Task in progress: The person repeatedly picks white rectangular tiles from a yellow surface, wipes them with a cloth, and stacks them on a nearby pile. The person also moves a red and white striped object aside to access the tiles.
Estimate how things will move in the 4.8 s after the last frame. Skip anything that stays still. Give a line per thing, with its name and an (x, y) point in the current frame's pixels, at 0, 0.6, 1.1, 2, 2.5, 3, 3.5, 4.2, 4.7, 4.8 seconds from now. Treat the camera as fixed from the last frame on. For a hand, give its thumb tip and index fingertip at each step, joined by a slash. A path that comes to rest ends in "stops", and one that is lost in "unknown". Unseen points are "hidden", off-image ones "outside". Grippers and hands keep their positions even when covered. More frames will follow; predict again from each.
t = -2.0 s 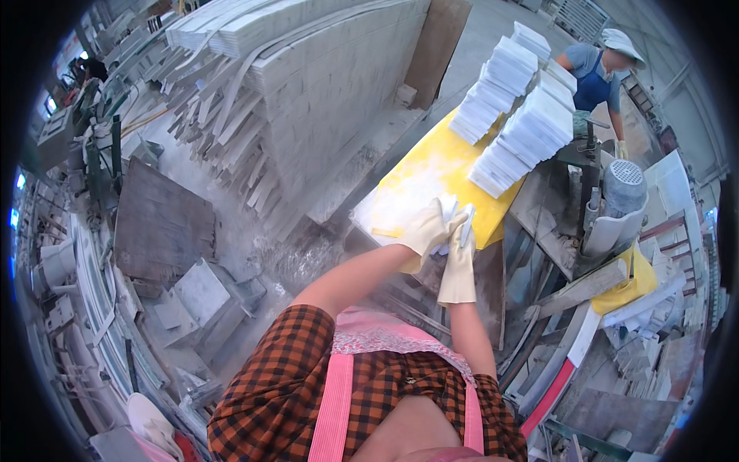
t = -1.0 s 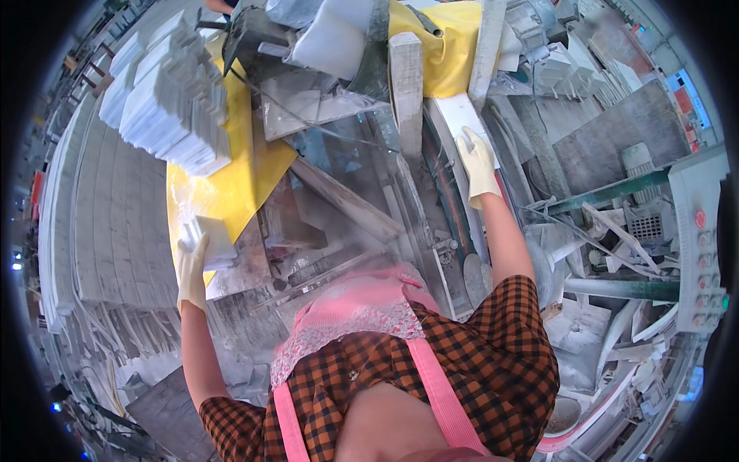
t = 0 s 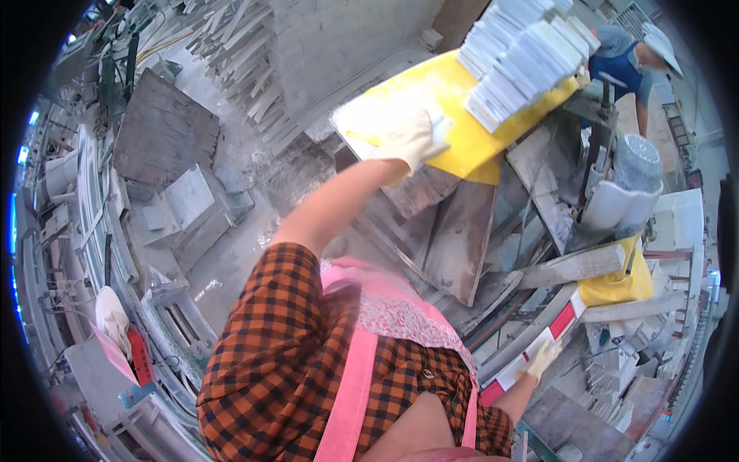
stack of white square tiles: (434, 129) (452, 141) (430, 133) (416, 133) (417, 133) (425, 135) (423, 133) (423, 135) stops
white marble tile: (533, 350) (525, 371) (512, 375) (535, 355) (533, 353) (492, 206) (452, 144) hidden hidden hidden
left hand: (446, 145)/(423, 122) (459, 156)/(432, 123) (445, 151)/(418, 113) (438, 129)/(420, 100) (434, 132)/(413, 103) (442, 143)/(422, 126) (431, 129)/(425, 113) (442, 141)/(420, 110) stops
right hand: (547, 340)/(561, 337) (502, 376)/(518, 380) (485, 392)/(499, 387) (509, 358)/(536, 354) (523, 353)/(544, 349) (493, 209)/(488, 204) (413, 143)/(453, 129) (413, 166)/(449, 138) (374, 166)/(408, 171) (375, 158)/(407, 170)

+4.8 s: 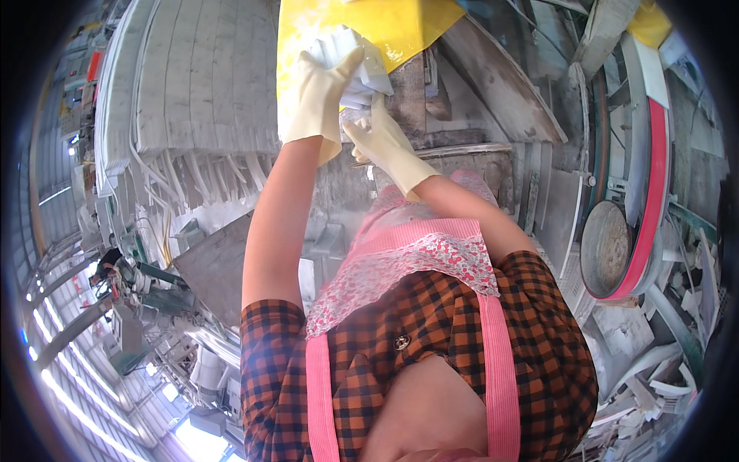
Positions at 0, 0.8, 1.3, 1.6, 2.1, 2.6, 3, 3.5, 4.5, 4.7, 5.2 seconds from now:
stack of white square tiles: (354, 67) (352, 64) (352, 67) (345, 62) (348, 66) (346, 68) (328, 59) (341, 75) stops
white marble tile: (655, 81) (655, 81) (655, 81) (655, 81) (655, 81) (655, 81) (655, 81) (655, 110) (652, 139) (657, 177) (657, 179)
left hand: (363, 51)/(320, 52) (359, 51)/(314, 47) (360, 57)/(305, 53) (377, 71)/(301, 58) (373, 64)/(302, 52) (369, 67)/(305, 60) (364, 63)/(313, 52) (337, 55)/(294, 65) (345, 55)/(312, 64) (342, 54)/(305, 68) (348, 51)/(310, 65)
right hand: (344, 127)/(383, 96) (393, 104)/(382, 45) (364, 39)/(344, 14) (362, 50)/(338, 38) (312, 44)/(316, 46) (322, 41)/(314, 49) (439, 11)/(429, 12) (658, 107)/(666, 108) (637, 125)/(644, 112) (646, 198)/(660, 170) (641, 194)/(657, 171)

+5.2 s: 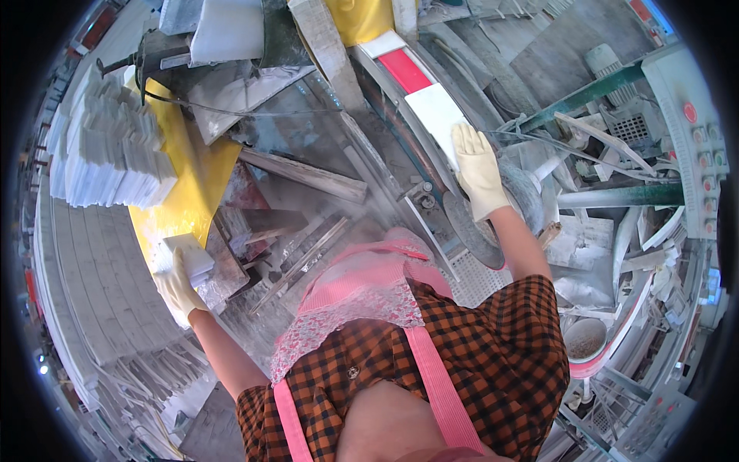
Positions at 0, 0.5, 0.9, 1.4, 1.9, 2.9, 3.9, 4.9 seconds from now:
white marble tile: (454, 139) (435, 113) (438, 110) (227, 198) (184, 250) hidden hidden hidden
left hand: (176, 247)/(165, 264) (178, 251)/(167, 259) (186, 244)/(174, 261) (189, 242)/(175, 249) (184, 240)/(170, 254) (191, 257)/(170, 253) (198, 245)/(185, 267) (183, 267)/(187, 260)
right hand: (463, 159)/(459, 127) (444, 143)/(438, 102) (445, 124)/(439, 92) (239, 179)/(242, 179) (191, 251)/(187, 230) (218, 271)/(184, 222) (218, 266)/(182, 224) (196, 247)/(201, 234)

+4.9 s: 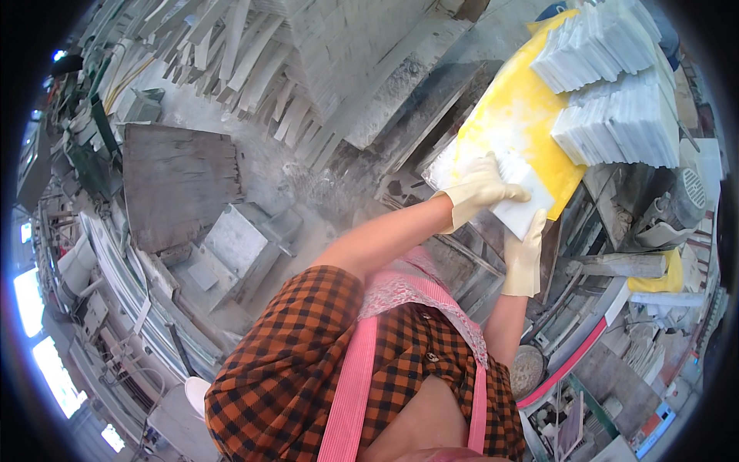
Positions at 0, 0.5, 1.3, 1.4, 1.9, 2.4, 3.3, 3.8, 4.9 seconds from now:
stack of white square tiles: (520, 198) (506, 181) (361, 42) (365, 38) (394, 22) (440, 19) (446, 13) (444, 11) (438, 15)
left hand: (526, 200)/(495, 165) (511, 178)/(489, 150) (345, 27)/(356, 38) (348, 23)/(361, 35) (382, 10)/(389, 22) (440, 21)/(430, 6) (441, 14)/(454, 8) (436, 12)/(444, 2) (411, 14)/(416, 17)
right hand: (537, 208)/(529, 191) (519, 201)/(516, 190) (486, 116)/(510, 114) (485, 102)/(509, 100) (447, 14)/(447, 19) (465, 26)/(461, 34) (441, 17)/(450, 18) (455, 21)/(459, 13) (451, 8)/(454, 15)

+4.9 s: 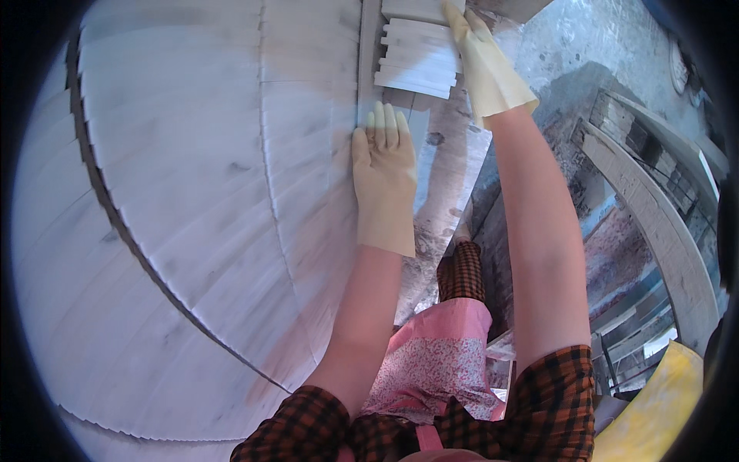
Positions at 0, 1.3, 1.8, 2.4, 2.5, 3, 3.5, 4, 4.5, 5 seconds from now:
stack of white square tiles: (417, 57) (432, 57) (407, 54) (408, 58) (407, 59) (404, 57) (406, 57) (422, 56) (415, 57) (411, 60)
left hand: (355, 131)/(369, 118) (362, 157)/(374, 140) (359, 154)/(368, 133) (371, 158)/(376, 147) (379, 178)/(373, 167) (359, 149)/(378, 126) (355, 135)/(375, 118) (356, 131)/(375, 120) (352, 132)/(373, 119) (367, 127)/(390, 126)
right hand: (442, 22)/(457, 11) (369, 62)/(370, 16) (398, 25)/outside (400, 25)/outside (399, 26)/outside (401, 23)/outside (402, 24)/outside (460, 50)/(472, 5) (463, 33)/(471, 14) (499, 51)/(498, 41)

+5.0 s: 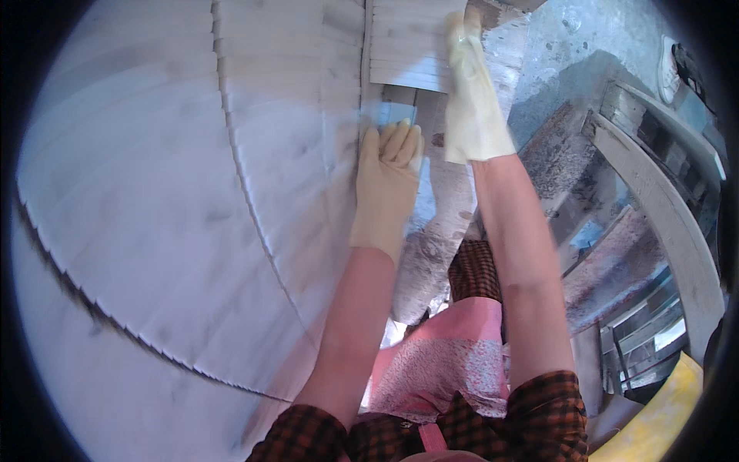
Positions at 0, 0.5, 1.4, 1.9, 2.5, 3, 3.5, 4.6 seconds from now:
left hand: (368, 129)/(393, 127) (370, 130)/(393, 125) (377, 132)/(397, 124) (391, 139)/(402, 121) (398, 205)/(408, 196) (389, 331)/(396, 303) outside/(319, 446) outside
right hand: (506, 44)/(503, 31) (528, 50)/(507, 33) (476, 26)/(479, 15) (455, 49)/(465, 35) (454, 78)/(461, 62) (479, 298)/(468, 266) (467, 456)/outside (465, 460)/outside

